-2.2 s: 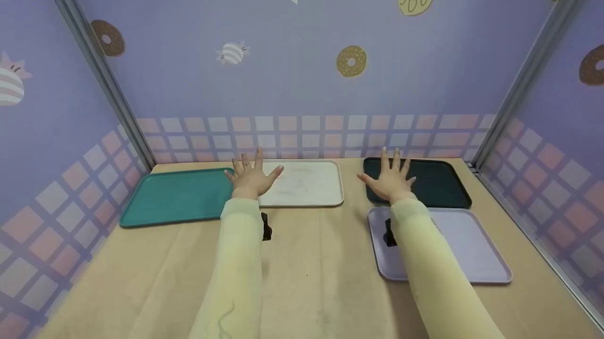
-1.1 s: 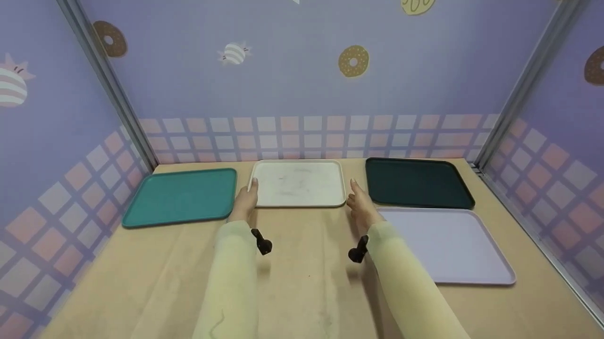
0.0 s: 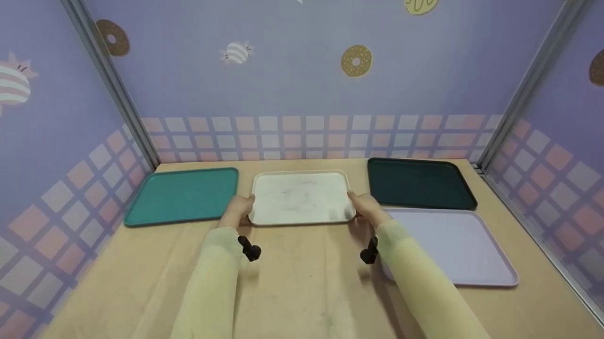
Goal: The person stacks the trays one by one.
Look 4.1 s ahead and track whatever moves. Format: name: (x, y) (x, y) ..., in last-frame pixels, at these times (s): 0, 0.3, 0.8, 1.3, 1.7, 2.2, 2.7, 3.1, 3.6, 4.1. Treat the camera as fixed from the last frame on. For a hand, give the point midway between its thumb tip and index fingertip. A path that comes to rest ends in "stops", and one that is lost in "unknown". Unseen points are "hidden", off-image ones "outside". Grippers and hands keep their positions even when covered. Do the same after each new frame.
white tray: (302, 197) (302, 199) (300, 207) (296, 222) (296, 229) stops
left hand: (248, 195) (245, 199) (243, 206) (238, 220) (236, 228) (235, 232) (235, 232) (234, 232) (237, 218) (313, 207)
right hand: (346, 194) (346, 196) (351, 211) (351, 226) (351, 232) (352, 234) (352, 235) (351, 235) (361, 224) (418, 206)

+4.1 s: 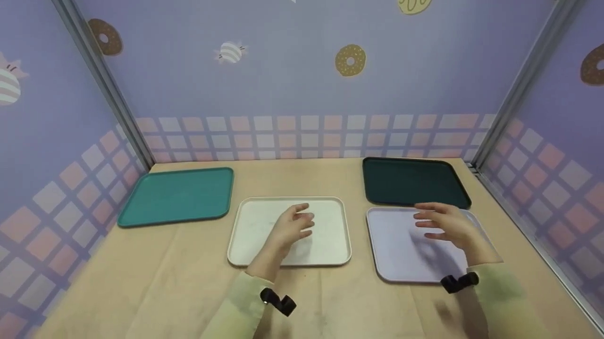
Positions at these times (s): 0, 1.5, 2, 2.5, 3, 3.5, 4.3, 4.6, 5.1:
lavender tray: (430, 247) (435, 244) (435, 248) (432, 248) (418, 242) (399, 233) (353, 222) (333, 220) (306, 219)
left hand: (307, 207) (368, 230) (369, 229) (367, 236) (350, 228) (332, 222) (289, 213) (270, 212) (245, 214)

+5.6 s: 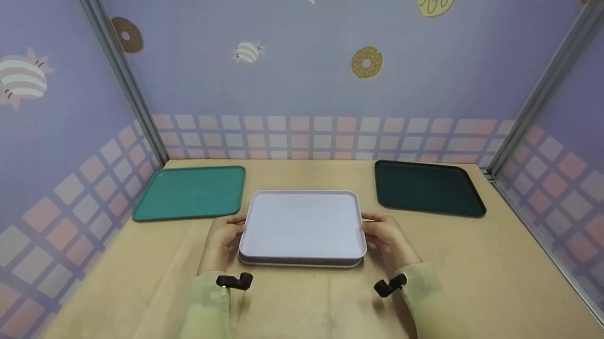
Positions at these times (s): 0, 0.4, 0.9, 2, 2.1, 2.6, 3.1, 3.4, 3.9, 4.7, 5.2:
teal tray: (192, 192) (192, 192) (192, 192) (192, 192) (192, 192) (192, 192) (192, 192) (192, 192) (192, 192) (188, 207) (182, 223)
left hand: (244, 219) (242, 221) (240, 222) (238, 223) (239, 223) (240, 223) (226, 204) (225, 202) (225, 205) (222, 223) (216, 244)

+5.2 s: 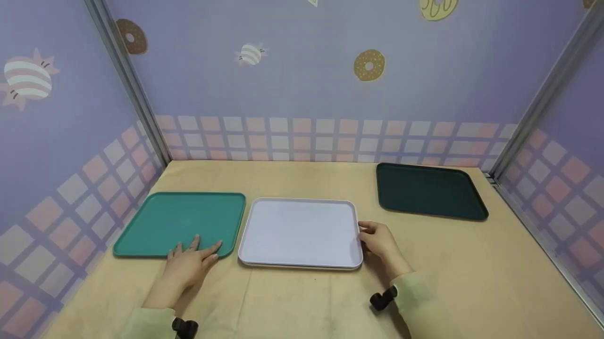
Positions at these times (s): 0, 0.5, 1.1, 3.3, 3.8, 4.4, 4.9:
teal tray: (183, 223) (178, 235) (181, 236) (173, 236) (174, 223) (211, 214) (233, 213)
left hand: (217, 245) (212, 260) (123, 235) (101, 243) (104, 238) (143, 221) (164, 219)
right hand: (356, 225) (356, 225) (356, 226) (336, 204) (286, 215) (276, 216) (290, 213)

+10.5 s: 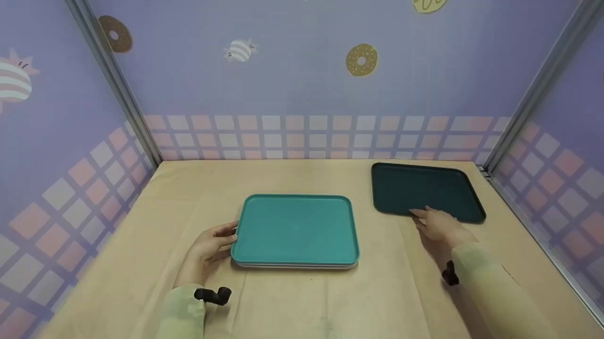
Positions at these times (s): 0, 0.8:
dark green tray: (427, 192) (429, 215)
right hand: (410, 213) (410, 239)

